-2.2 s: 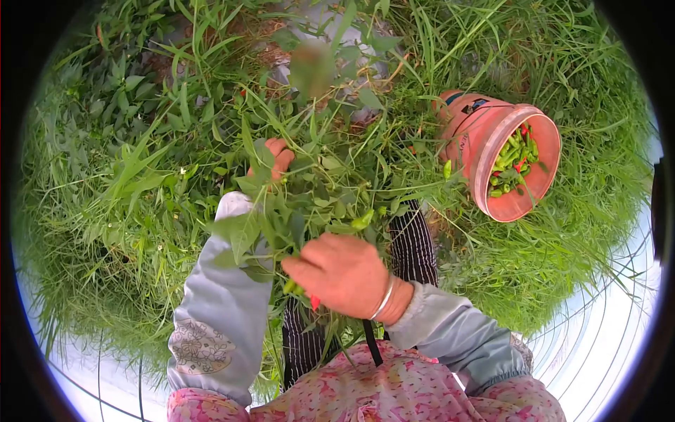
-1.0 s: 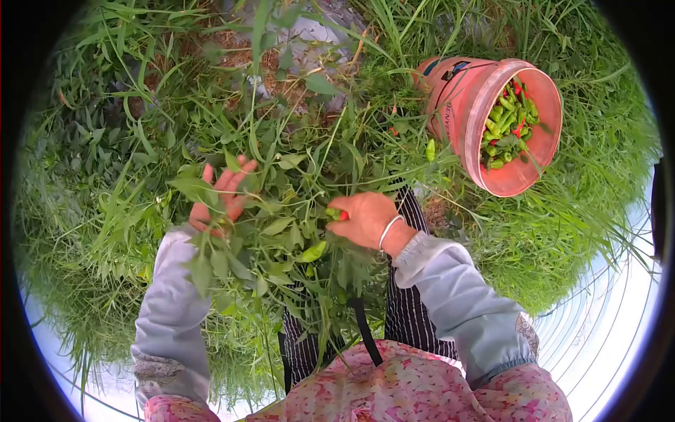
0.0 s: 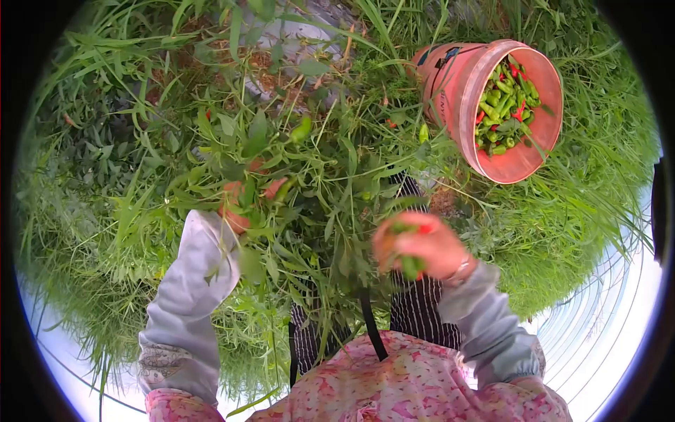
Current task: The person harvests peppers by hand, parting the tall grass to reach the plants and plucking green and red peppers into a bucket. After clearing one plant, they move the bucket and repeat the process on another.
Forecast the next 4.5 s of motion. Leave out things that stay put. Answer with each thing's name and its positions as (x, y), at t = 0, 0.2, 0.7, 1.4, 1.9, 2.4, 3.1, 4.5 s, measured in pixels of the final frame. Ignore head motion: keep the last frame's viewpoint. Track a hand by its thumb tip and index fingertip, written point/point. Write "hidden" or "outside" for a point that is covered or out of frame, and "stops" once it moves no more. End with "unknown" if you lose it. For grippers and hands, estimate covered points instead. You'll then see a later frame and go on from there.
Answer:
handful of green and red peppers: (409, 249) (508, 179) hidden hidden hidden hidden hidden hidden
leafy pepper plant: (285, 190) (260, 184) (269, 177) (282, 204) (294, 229) (292, 232) (282, 237) (291, 219)
left hand: (257, 180)/(269, 165) (215, 164)/(242, 157) (226, 172)/(251, 168) (261, 197)/(266, 186) (268, 202)/(273, 193) (268, 206)/(271, 193) (250, 209)/(268, 189) (309, 212)/(306, 187)
right hand: (391, 239)/(377, 234) (523, 147)/(508, 143) (480, 149)/(476, 135) (291, 308)/(287, 293) (390, 217)/(386, 215) (367, 203)/(376, 196) (342, 274)/(347, 269) (276, 191)/(277, 182)

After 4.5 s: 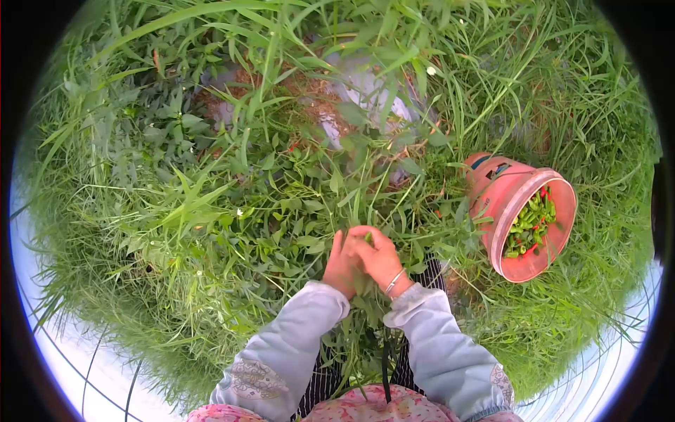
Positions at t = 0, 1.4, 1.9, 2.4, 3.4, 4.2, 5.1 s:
pink plastic bucket: (520, 216) (520, 216) (520, 216) (518, 215) (505, 220) (489, 221) (542, 148)
leafy pepper plant: (353, 269) (338, 234) (334, 245) (378, 249) (378, 249) hidden hidden
left hand: (362, 268)/(366, 246) (282, 136)/(284, 115) (288, 232)/(280, 241) (283, 232)/(274, 226) (320, 266)/(306, 250) (568, 203)/(554, 198) outside
right hand: (355, 242)/(354, 235) (368, 240)/(366, 235) (372, 237)/(369, 233) (532, 243)/(525, 237) (519, 272)/(514, 264) (504, 274)/(504, 265) (625, 217)/(614, 195)

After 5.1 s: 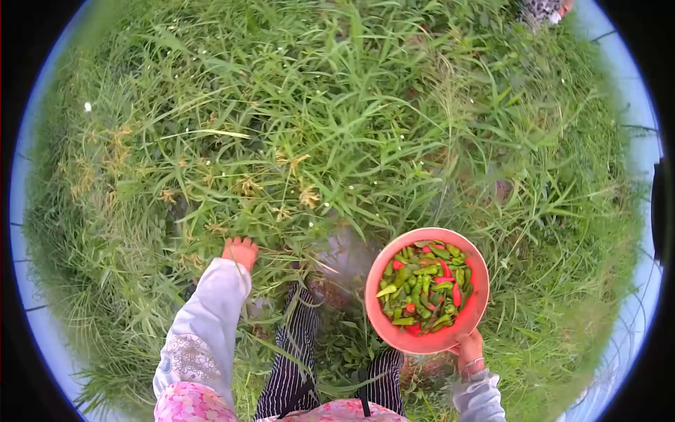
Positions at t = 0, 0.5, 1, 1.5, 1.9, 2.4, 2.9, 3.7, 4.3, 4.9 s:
pink plastic bucket: (427, 290) (336, 202) (351, 156) (369, 157) (375, 173) (381, 178) (364, 170) stops
left hand: (249, 257)/(250, 251) (267, 121)/(268, 111) (246, 311)/(247, 304) (252, 328)/(253, 327) (234, 199)/(229, 179) (233, 267)/(233, 249) (241, 279)/(240, 266) (266, 312)/(267, 307) (239, 248)/(244, 246) (276, 247)/(275, 248)
right hand: (458, 336)/(458, 322) (381, 258)/(379, 245) (383, 187)/(383, 185) (404, 179)/(405, 174) (400, 212)/(406, 201) (410, 210)/(416, 204) (389, 197)/(389, 199) (223, 244)/(220, 229) (265, 290)/(258, 285) (263, 287)/(256, 283)

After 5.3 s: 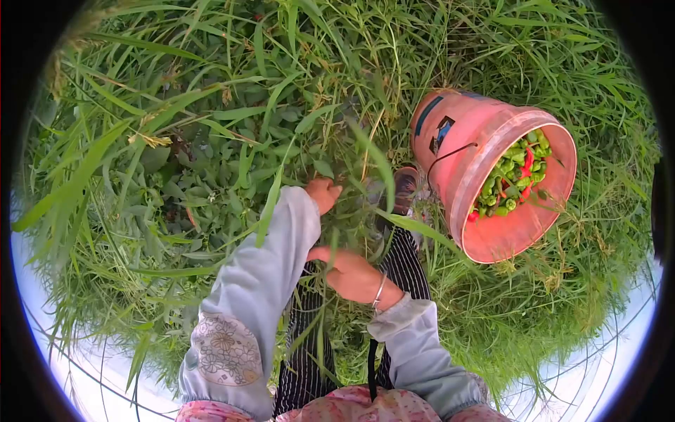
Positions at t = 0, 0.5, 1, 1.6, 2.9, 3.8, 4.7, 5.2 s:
small bunch of red and green peppers: (317, 218) (309, 227) (319, 229) (340, 233) (342, 229) (336, 231) (298, 241) hidden
green peppers: hidden hidden hidden hidden hidden (243, 40) (240, 99) (240, 128)
left hand: (341, 192)/(332, 191) (316, 229)/(315, 220) (293, 255)/(287, 232) (280, 83)/(271, 83) (285, 102)/(299, 93) (259, 51)/(257, 44) (315, 275)/(319, 256) (250, 138)/(260, 124)
right hand: (331, 274)/(308, 259) (314, 278)/(309, 272) (324, 224)/(316, 212) (341, 211)/(324, 197) (336, 203)/(326, 193) (333, 206)/(322, 196) (294, 217)/(285, 196) (296, 235)/(292, 216)

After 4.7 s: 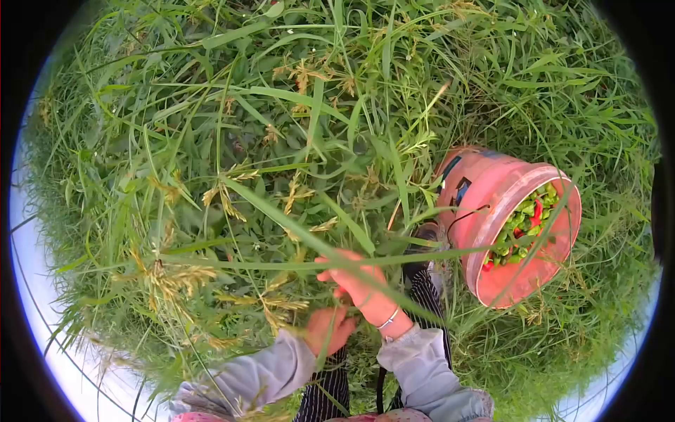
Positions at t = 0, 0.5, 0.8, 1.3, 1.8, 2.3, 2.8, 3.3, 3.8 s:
small bunch of red and green peppers: (341, 292) hidden hidden hidden hidden hidden hidden hidden (390, 283)
green peppers: (289, 166) (288, 191) (293, 186) (301, 180) (307, 216) (331, 212) hidden hidden hidden
left hand: (346, 321)/(350, 305) (297, 201)/(306, 189) (320, 155)/(314, 148) (303, 173)/(312, 161) (314, 221)/(314, 214) (340, 228)/(328, 216) (335, 260)/(327, 263) (378, 291)/(388, 275) (284, 193)/(275, 172)
right hand: (335, 271)/(327, 253) (332, 286)/(328, 270) (331, 291)/(330, 275) (338, 289)/(337, 273) (345, 284)/(347, 272) (344, 283)/(345, 270) (352, 266)/(347, 256) (407, 248)/(365, 235) (419, 267)/(398, 254)

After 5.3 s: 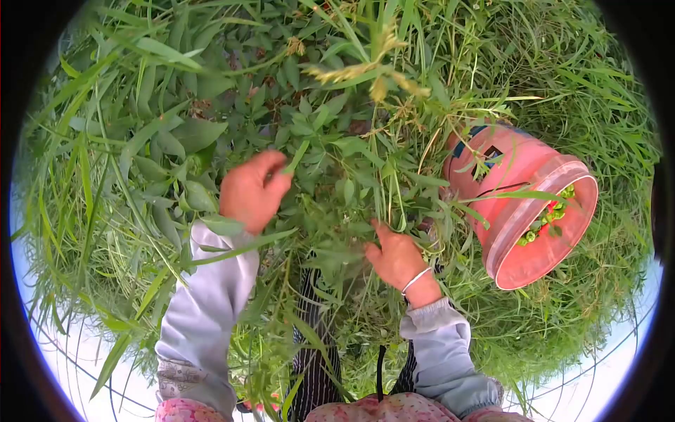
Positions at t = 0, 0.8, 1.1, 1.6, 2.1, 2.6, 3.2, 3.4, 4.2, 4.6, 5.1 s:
small bunch of red and green peppers: hidden hidden hidden hidden hidden hidden (400, 247) (373, 253) (410, 247) (371, 242) (361, 254)
left hand: (286, 175)/(282, 162) (302, 192)/(312, 181) (317, 145)/(315, 119) (276, 152)/(276, 124) (303, 74)/(298, 75) (292, 44)/(262, 29) (309, 51)/(298, 46) (314, 56)/(311, 55) (413, 249)/(429, 207) (219, 139)/(229, 103) (187, 261)/(204, 218)
right hand: (370, 246)/(377, 221) (379, 245)/(386, 221) (375, 244)/(381, 221) (368, 248)/(376, 224) (361, 245)/(363, 222) (362, 248)/(361, 222) (408, 228)/(382, 221) (374, 231)/(351, 230) (407, 212)/(384, 186) (386, 229)/(365, 208) (361, 248)/(342, 224)

